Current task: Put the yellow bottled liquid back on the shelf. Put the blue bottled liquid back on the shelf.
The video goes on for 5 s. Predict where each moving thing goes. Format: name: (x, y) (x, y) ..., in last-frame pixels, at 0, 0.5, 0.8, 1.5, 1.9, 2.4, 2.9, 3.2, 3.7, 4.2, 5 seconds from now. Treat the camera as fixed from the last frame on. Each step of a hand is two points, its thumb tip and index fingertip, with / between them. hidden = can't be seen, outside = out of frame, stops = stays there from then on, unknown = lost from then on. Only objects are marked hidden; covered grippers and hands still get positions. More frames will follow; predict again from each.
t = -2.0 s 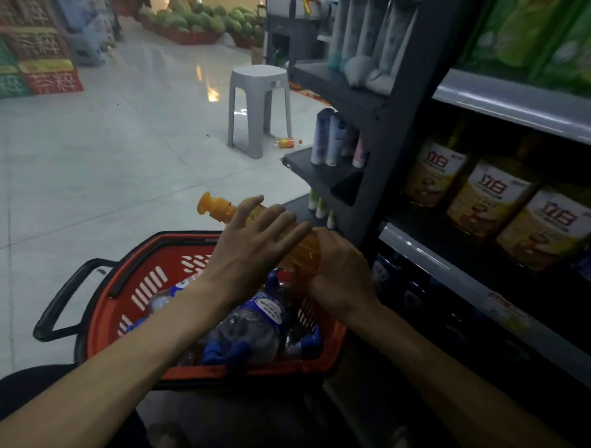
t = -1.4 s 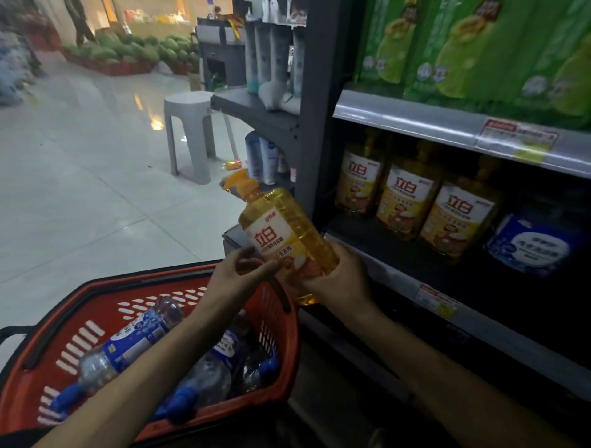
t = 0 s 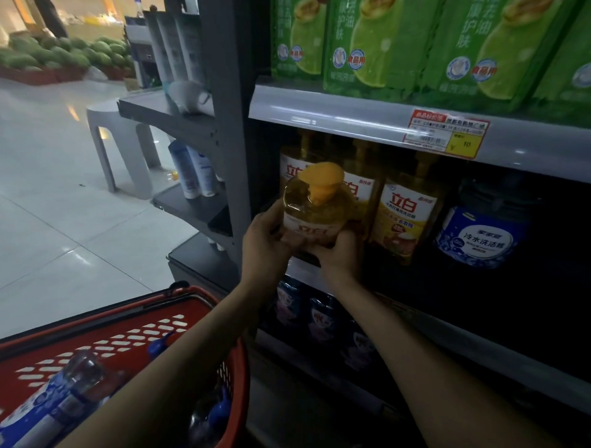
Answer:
yellow dish soap pump bottle: (319, 211) (308, 198) (306, 196) (306, 203) stops
red shopping basket: (115, 374) (115, 374) (115, 374) (115, 374) (115, 374) (61, 446) (88, 432) (124, 410) (120, 411) (128, 389) (127, 390)
clear pump bottle with blue label: (51, 406) (51, 406) (51, 406) (51, 406) (51, 406) (51, 406) (51, 406) (51, 406) (51, 406) (51, 406) (71, 367)
left hand: (309, 229)/(304, 208) (305, 222)/(283, 203) (297, 225)/(282, 202) (228, 315)/(222, 268) (113, 436)/(117, 379) outside outside (7, 432)/(6, 420) (37, 442)/(29, 435) (43, 389)/(33, 375) (94, 408)/(88, 373)
right hand: (299, 241)/(316, 233) (299, 232)/(325, 214) (294, 238)/(315, 216) (278, 300)/(290, 249) (204, 391)/(201, 340) (214, 422)/(208, 390) (226, 427)/(237, 407) outside/(241, 446) outside/(229, 442) outside (124, 384)/(128, 348)

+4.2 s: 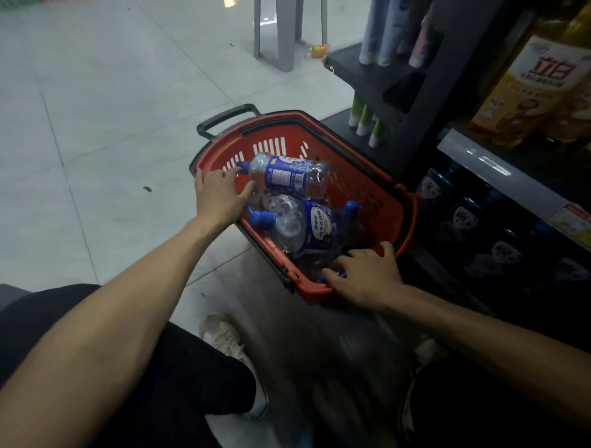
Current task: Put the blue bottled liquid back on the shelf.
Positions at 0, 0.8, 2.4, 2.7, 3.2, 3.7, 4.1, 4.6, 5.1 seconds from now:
clear pump bottle with blue label: (288, 176) (285, 166) (426, 125) (503, 180) outside outside outside outside outside
left hand: (252, 182)/(242, 172) (294, 203)/(287, 180) (421, 135)/(409, 142) (477, 194)/(472, 171) outside outside outside outside outside
right hand: (323, 268)/(336, 272) (308, 198)/(311, 176) (432, 143)/(416, 143) (474, 224)/(482, 184) outside outside outside outside outside

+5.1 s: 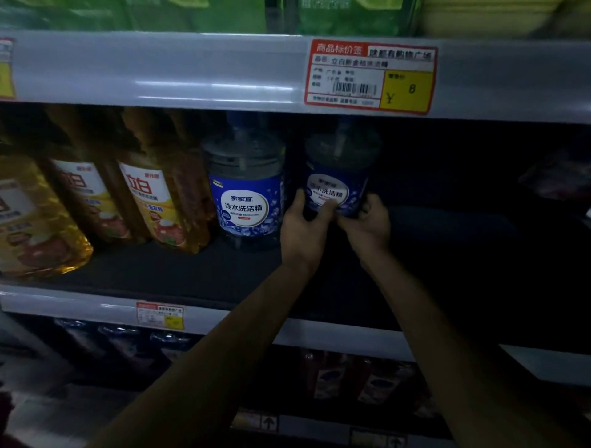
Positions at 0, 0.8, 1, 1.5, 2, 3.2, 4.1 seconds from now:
left hand: (335, 200)/(311, 190) (336, 234)/(316, 208) (332, 258)/(317, 220) (147, 385)/(157, 266) outside outside outside
right hand: (326, 213)/(348, 198) (341, 241)/(364, 214) (351, 258)/(376, 230) (215, 328)/(267, 256) outside outside outside

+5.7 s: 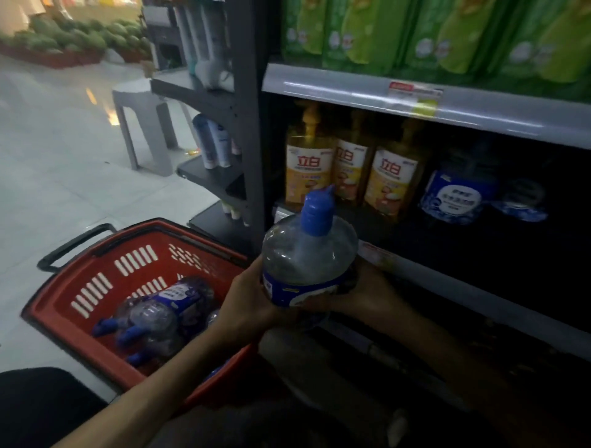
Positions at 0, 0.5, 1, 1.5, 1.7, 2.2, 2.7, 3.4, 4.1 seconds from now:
red shopping basket: (148, 309) (148, 309) (148, 309) (148, 309) (148, 309) (148, 309) (148, 309) (148, 309) (160, 311)
clear pump bottle with blue label: (309, 259) (422, 250) (528, 242) (559, 215) (543, 207) (526, 208) stops

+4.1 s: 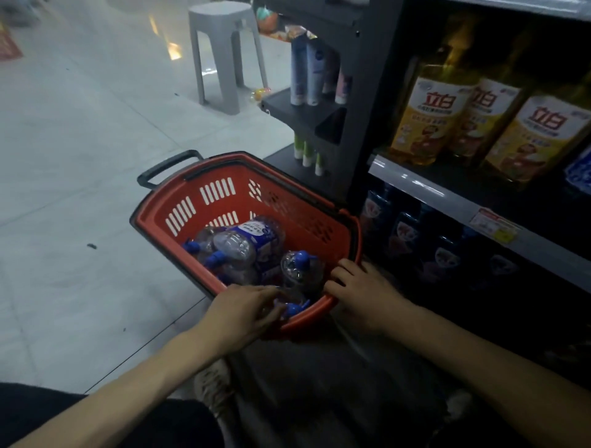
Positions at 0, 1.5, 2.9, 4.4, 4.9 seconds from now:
red shopping basket: (249, 242) (342, 269) (346, 278) (346, 286) (414, 268)
clear pump bottle with blue label: (248, 244) (248, 244) (248, 244) hidden (368, 243)
left hand: (286, 302)/(287, 295) (276, 231)/(254, 211) (314, 278)/(294, 299) unknown
right hand: (335, 310)/(324, 287) (483, 373)/(459, 348) (449, 359)/(432, 334) (440, 356)/(430, 350) (411, 306)/(428, 252)

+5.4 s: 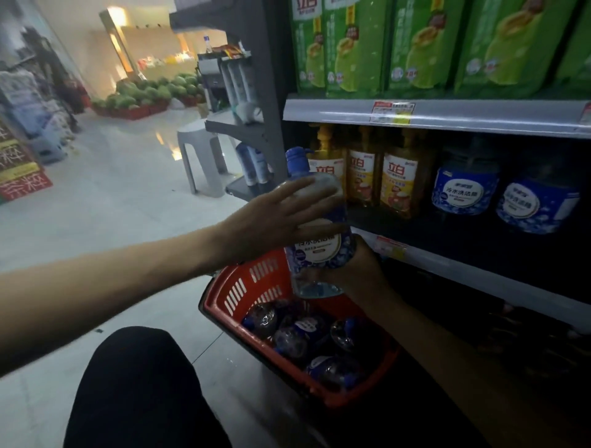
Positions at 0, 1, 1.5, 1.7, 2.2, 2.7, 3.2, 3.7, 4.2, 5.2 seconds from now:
clear pump bottle with blue label: (316, 231) (541, 251) outside outside outside outside outside outside outside hidden
left hand: (289, 228)/(340, 211) (556, 317)/(505, 261) outside outside outside outside outside outside (443, 272)/(450, 223) (298, 336)/(300, 306)
right hand: (302, 276)/(325, 238) (513, 311)/(565, 259) outside outside outside outside outside outside (461, 283)/(498, 231) (358, 346)/(362, 327)

